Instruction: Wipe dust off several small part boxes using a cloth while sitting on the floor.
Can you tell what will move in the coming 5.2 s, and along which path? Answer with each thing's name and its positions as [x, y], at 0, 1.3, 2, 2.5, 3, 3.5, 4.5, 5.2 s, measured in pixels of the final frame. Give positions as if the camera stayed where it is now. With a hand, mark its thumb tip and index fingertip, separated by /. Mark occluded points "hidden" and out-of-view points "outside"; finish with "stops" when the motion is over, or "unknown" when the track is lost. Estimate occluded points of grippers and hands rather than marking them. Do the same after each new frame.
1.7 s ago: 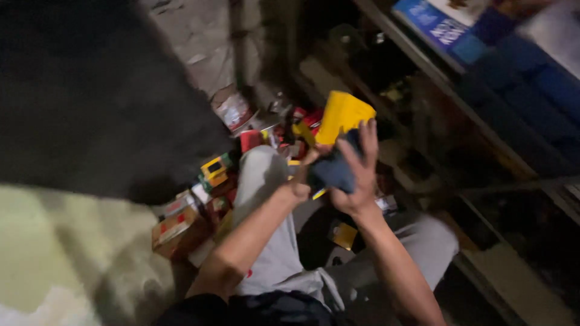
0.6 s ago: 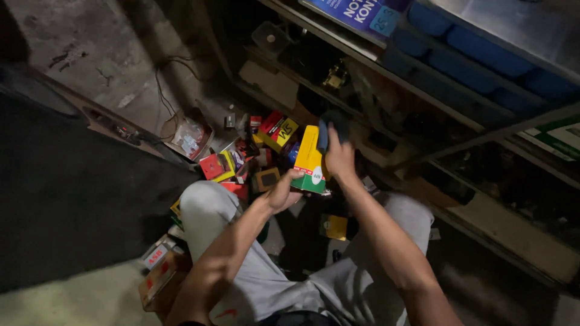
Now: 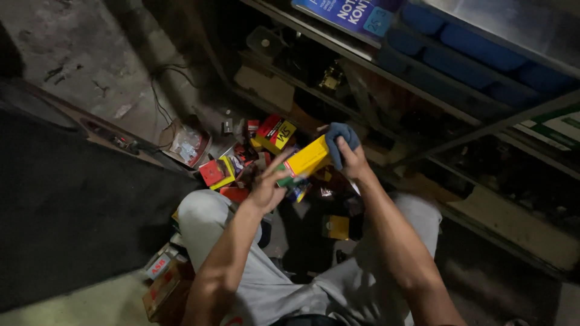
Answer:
blue cloth: [341, 142] [313, 165] [308, 174] [337, 171] [348, 155] [317, 169] [359, 147] [310, 168]
large yellow and green Rotak box: [305, 161] [292, 151] [295, 152] [310, 191] [307, 166] [295, 155] [316, 167] [308, 185]
left hand: [287, 169]/[292, 153] [272, 148]/[280, 144] [285, 161]/[289, 155] [315, 182]/[313, 152] [287, 153]/[290, 149] [287, 164]/[274, 151] [287, 161]/[323, 163] [300, 174]/[322, 168]
right hand: [337, 135]/[326, 132] [308, 170]/[308, 137] [311, 177]/[321, 146] [327, 177]/[324, 148] [342, 147]/[338, 150] [308, 169]/[318, 140] [368, 138]/[355, 141] [317, 170]/[320, 132]

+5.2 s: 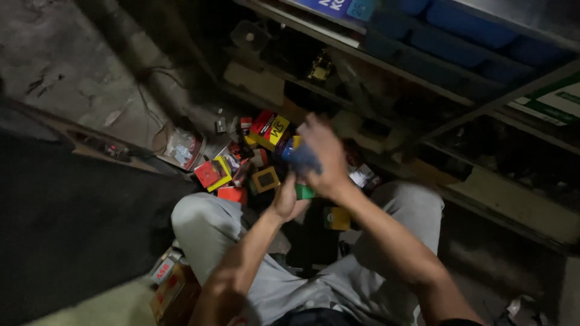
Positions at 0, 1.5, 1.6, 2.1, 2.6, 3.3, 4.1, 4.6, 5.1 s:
blue cloth: [303, 159] [305, 166] [293, 184] [299, 176] [327, 150] [294, 174] [339, 136] [347, 134] [301, 179]
large yellow and green Rotak box: [304, 177] [288, 154] [285, 154] [300, 191] [310, 189] [287, 151] [306, 158] [317, 180] [302, 149]
left hand: [295, 166]/[316, 158] [278, 153]/[296, 157] [263, 148]/[285, 139] [293, 163]/[311, 160] [309, 176]/[296, 142] [271, 150]/[296, 143] [270, 153]/[280, 159] [303, 169]/[315, 153] [282, 154]/[291, 138]
right hand: [309, 161]/[309, 121] [302, 168]/[303, 141] [295, 181]/[300, 147] [297, 177]/[295, 144] [322, 151]/[314, 146] [295, 177]/[289, 145] [329, 139]/[328, 126] [336, 140]/[335, 126] [305, 194]/[290, 161]

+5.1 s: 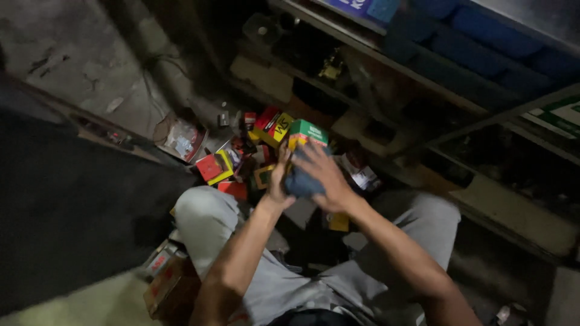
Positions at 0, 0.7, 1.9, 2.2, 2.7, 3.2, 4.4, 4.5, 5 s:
blue cloth: [304, 176] [346, 133] [326, 150] [340, 137] [354, 131] [357, 132] [360, 131] [360, 133] [306, 167]
large yellow and green Rotak box: [306, 145] [315, 156] [293, 138] [312, 154] [314, 148] [309, 146] [322, 154] [321, 147] [288, 135]
left hand: [287, 149]/[296, 133] [303, 162]/[304, 138] [287, 142]/[287, 130] [305, 154]/[300, 138] [289, 144]/[290, 132] [291, 141]/[291, 135] [313, 156]/[312, 142] [312, 151]/[312, 139] [287, 144]/[305, 143]
right hand: [307, 191]/[295, 156] [336, 139]/[338, 123] [323, 152]/[328, 131] [330, 140]/[331, 128] [335, 139]/[342, 120] [339, 132]/[334, 134] [339, 135]/[341, 123] [347, 132]/[339, 130] [303, 177]/[304, 142]

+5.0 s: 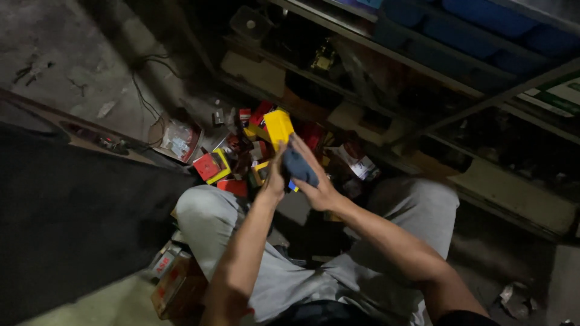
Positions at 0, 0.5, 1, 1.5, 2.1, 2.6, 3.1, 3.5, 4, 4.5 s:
blue cloth: [299, 166] [298, 164] [313, 140] [311, 150] [351, 132] [316, 148] [334, 134] [316, 140] [298, 158] [359, 129]
large yellow and green Rotak box: [281, 134] [297, 138] [303, 166] [293, 146] [304, 148] [287, 141] [309, 150] [302, 150] [286, 136] [315, 159]
left hand: [280, 143]/[299, 141] [280, 150]/[306, 145] [303, 168]/[308, 159] [279, 153]/[298, 147] [299, 151]/[296, 137] [285, 145]/[268, 130] [316, 162]/[297, 132] [314, 166]/[288, 131] [278, 141]/[299, 138] [311, 168]/[323, 165]
right hand: [297, 176]/[296, 140] [295, 175]/[298, 138] [304, 155]/[302, 130] [302, 165]/[309, 133] [338, 129]/[332, 123] [306, 155]/[313, 128] [325, 136]/[323, 126] [310, 155]/[305, 128] [297, 176]/[285, 152] [347, 122]/[345, 126]

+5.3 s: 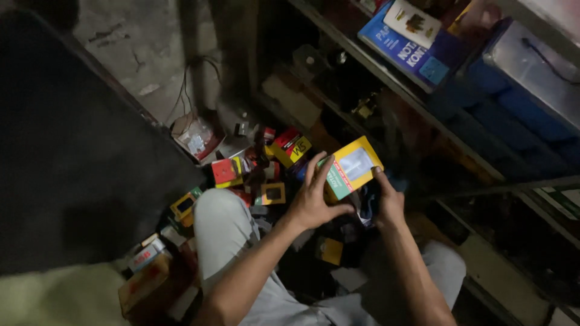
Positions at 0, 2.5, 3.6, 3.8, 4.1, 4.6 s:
blue cloth: [370, 195] [394, 195] hidden hidden hidden [384, 163]
large yellow and green Rotak box: [350, 168] hidden [187, 190] stops
slim yellow and green Rotak box: [271, 194] hidden [282, 177] [282, 175] [275, 171] [358, 154]
left hand: [349, 206]/[331, 154] [221, 122]/[211, 115] [280, 188]/[280, 172] [282, 191]/[280, 169] [276, 177]/[284, 172] [343, 164]/[359, 159]
right hand: [379, 170]/[372, 171] [381, 196]/[382, 186] unknown

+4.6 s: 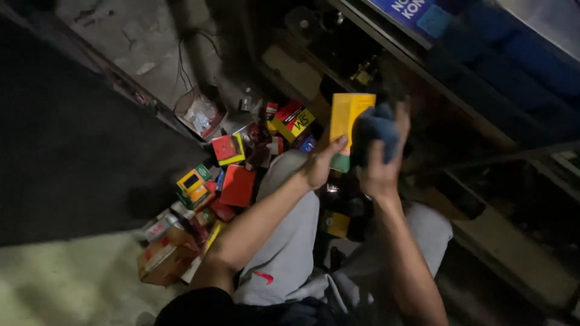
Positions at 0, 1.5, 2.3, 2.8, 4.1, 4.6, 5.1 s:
blue cloth: [376, 133] [340, 160] [351, 160] [359, 150] [345, 159] [357, 150] [354, 156]
slim yellow and green Rotak box: [349, 127] [330, 150] [329, 177] [341, 171] [330, 167] [333, 178] [333, 183]
left hand: [338, 139]/[355, 133] [320, 165]/[322, 154] [329, 194]/[327, 161] [333, 189]/[333, 161] [325, 155]/[345, 162] [336, 175]/[345, 177] [328, 204]/[335, 168]
right hand: [375, 141]/[384, 114] [332, 167]/[341, 143] [342, 159]/[338, 145] [376, 143]/[351, 143] [344, 168]/[351, 143] [355, 148]/[351, 142] [355, 150]/[348, 154]

